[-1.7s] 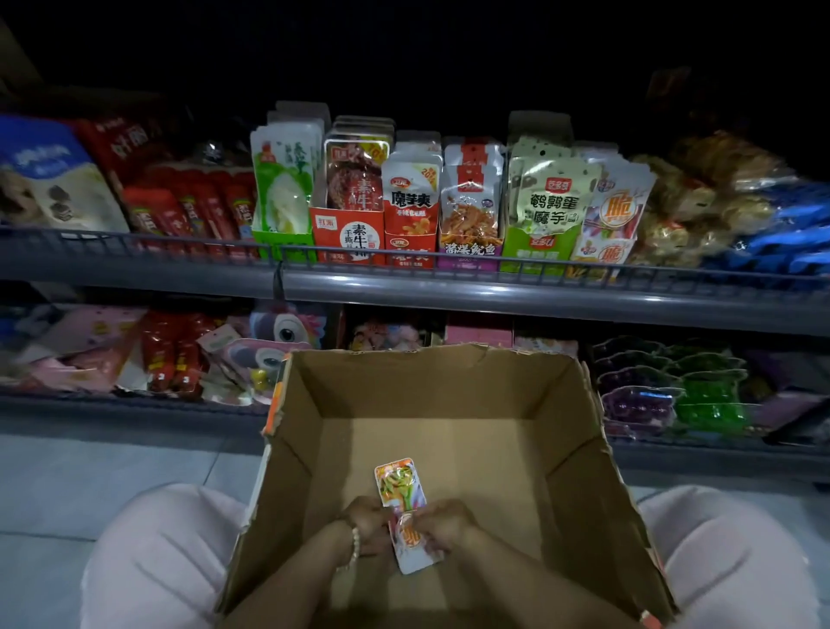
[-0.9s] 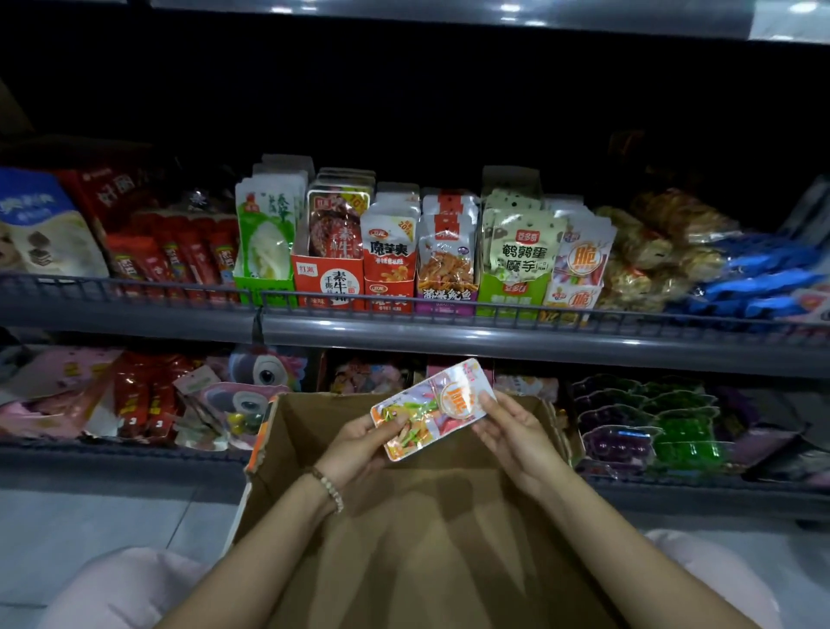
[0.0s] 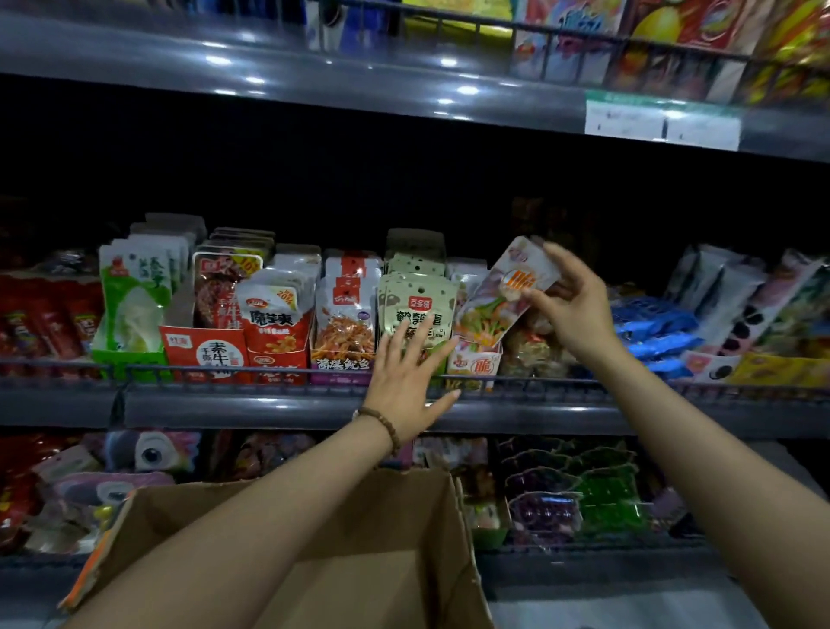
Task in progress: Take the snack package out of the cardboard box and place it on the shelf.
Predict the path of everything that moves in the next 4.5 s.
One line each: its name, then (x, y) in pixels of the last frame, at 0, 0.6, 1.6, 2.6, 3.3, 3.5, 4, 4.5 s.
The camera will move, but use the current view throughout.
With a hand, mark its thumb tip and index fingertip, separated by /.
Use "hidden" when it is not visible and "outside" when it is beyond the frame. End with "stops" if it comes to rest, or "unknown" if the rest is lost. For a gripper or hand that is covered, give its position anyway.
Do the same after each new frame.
white and orange snack packet: (503, 298) (478, 321) (501, 326) stops
left hand: (460, 386)/(457, 330) (469, 399)/(467, 341) (115, 364)/(112, 315) (129, 358)/(144, 349) (156, 369)/(160, 340) (169, 366)/(148, 355) (155, 364)/(154, 317) (177, 340)/(182, 294)
right hand: (522, 293)/(538, 244) (490, 316)/(480, 273) (171, 284)/(190, 237) (137, 305)/(146, 229) (130, 302)/(120, 225) (134, 324)/(114, 234) (133, 304)/(133, 216) (208, 271)/(230, 231)

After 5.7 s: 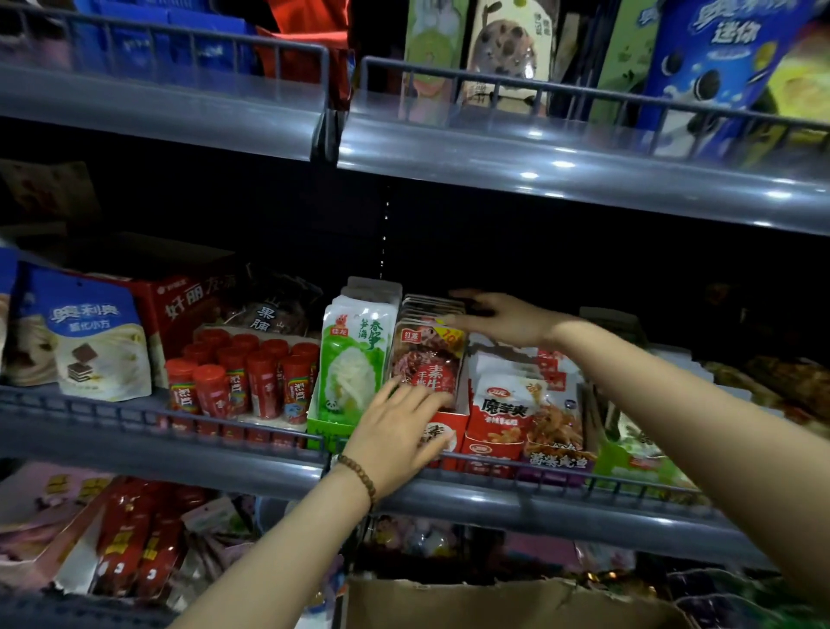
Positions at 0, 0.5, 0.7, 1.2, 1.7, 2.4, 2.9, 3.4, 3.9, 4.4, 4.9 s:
red, white and purple squid snack packet: (555, 421) (555, 421) (555, 421) (555, 421) (555, 421) (555, 421) (555, 421) (555, 421) (561, 411) (563, 401) (554, 395)
left hand: (459, 429)/(454, 396) (507, 481)/(497, 429) (511, 482)/(494, 435) (511, 478)/(488, 431) (510, 474)/(479, 433) (507, 472)/(478, 438) (531, 461)/(503, 396) (556, 490)/(541, 429) (559, 491)/(530, 448) (575, 487)/(549, 452) (590, 470)/(551, 440)
right hand: (441, 320)/(447, 292) (496, 412)/(496, 334) (495, 412)/(492, 335) (494, 413)/(493, 335) (498, 407)/(507, 331) (483, 412)/(492, 404) (562, 381)/(559, 313) (551, 407)/(537, 335) (554, 386)/(546, 361) (550, 388)/(560, 379) (563, 371)/(547, 323)

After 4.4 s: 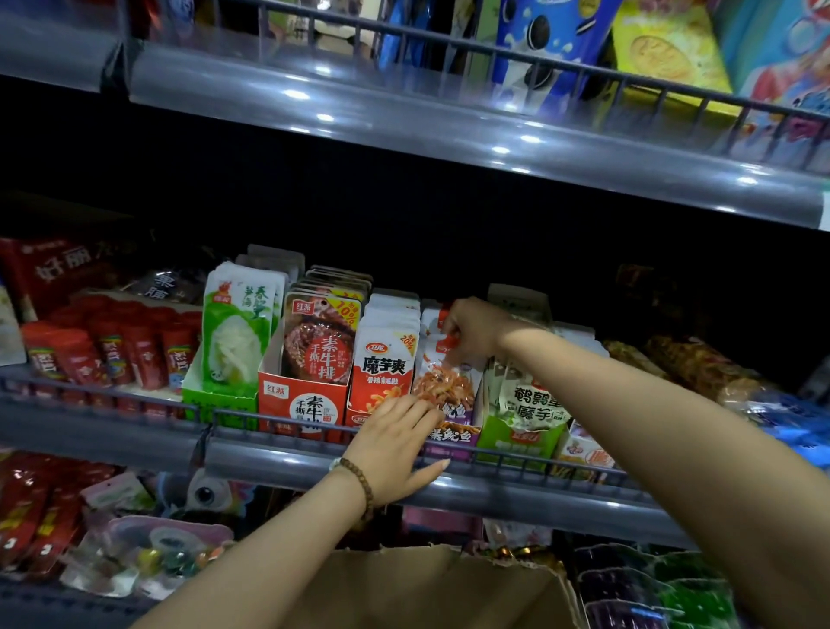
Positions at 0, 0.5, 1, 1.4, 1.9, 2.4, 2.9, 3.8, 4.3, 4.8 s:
left hand: (453, 460)/(438, 426) (468, 443)/(442, 415) (483, 439)/(433, 423) (487, 441)/(433, 430) (489, 439)/(435, 430) (501, 436)/(483, 404) (524, 459)/(512, 411) stops
right hand: (443, 363)/(450, 353) (461, 346)/(452, 298) (458, 338)/(461, 325) (449, 317)/(446, 318) (458, 338)/(469, 349) (529, 391)/(524, 344) (521, 416)/(526, 344) (521, 404)/(520, 333) (508, 383)/(506, 309) (498, 386)/(507, 312)

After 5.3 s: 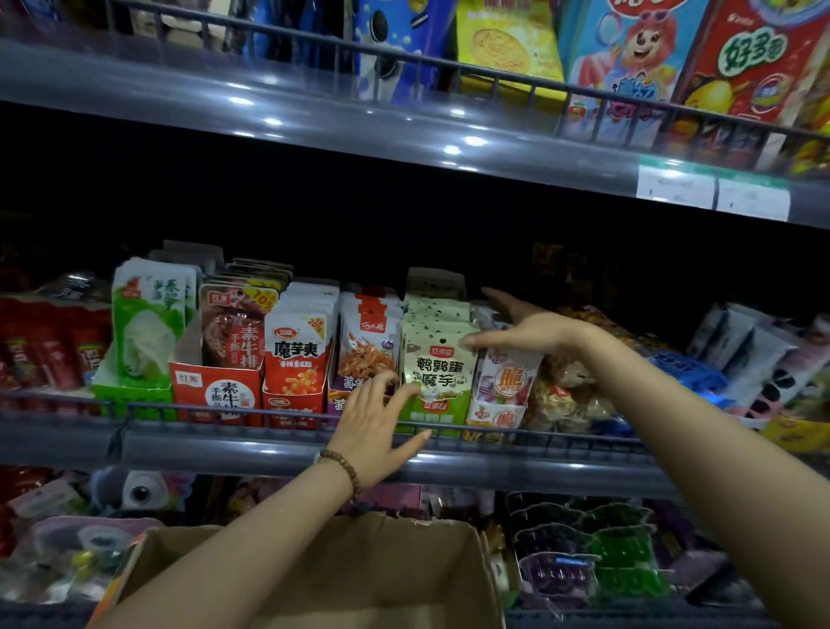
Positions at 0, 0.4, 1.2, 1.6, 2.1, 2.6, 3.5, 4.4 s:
left hand: (432, 429)/(420, 387) (502, 451)/(501, 400) (507, 445)/(501, 398) (507, 443)/(502, 393) (508, 444)/(503, 393) (506, 447)/(502, 393) (508, 446)/(502, 392) (485, 462)/(493, 396)
right hand: (460, 342)/(478, 289) (500, 386)/(501, 318) (502, 380)/(492, 330) (494, 354)/(502, 331) (503, 382)/(506, 322) (498, 384)/(515, 348) (507, 349)/(506, 336) (492, 373)/(491, 312)

